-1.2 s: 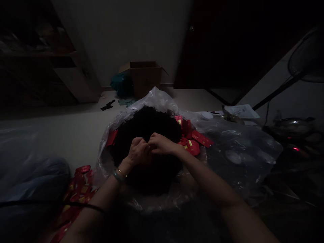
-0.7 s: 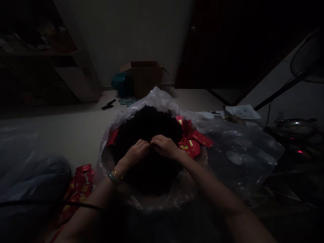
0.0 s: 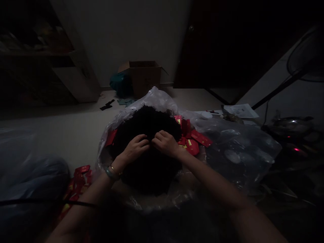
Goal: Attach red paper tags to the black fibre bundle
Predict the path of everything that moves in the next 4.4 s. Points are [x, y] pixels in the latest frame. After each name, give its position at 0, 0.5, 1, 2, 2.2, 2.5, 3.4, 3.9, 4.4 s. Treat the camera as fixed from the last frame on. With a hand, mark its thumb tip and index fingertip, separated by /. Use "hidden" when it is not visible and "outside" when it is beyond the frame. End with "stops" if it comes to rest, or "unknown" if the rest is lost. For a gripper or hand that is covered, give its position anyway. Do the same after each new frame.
red paper packet: [150, 146] [152, 147] [149, 148] [147, 163] [147, 166] [150, 157] stops
left hand: [146, 146]/[148, 148] [149, 144]/[150, 145] [155, 153]/[153, 149] [149, 145]/[151, 147] [147, 143]/[145, 139] [148, 150]/[149, 145] [150, 153]/[150, 148] stops
right hand: [153, 143]/[154, 143] [154, 145]/[155, 144] [152, 146]/[149, 142] [150, 158]/[154, 159] [150, 159]/[153, 162] [153, 149]/[151, 149] [151, 154]/[152, 154] [151, 153]/[154, 153] [152, 151]/[153, 152]

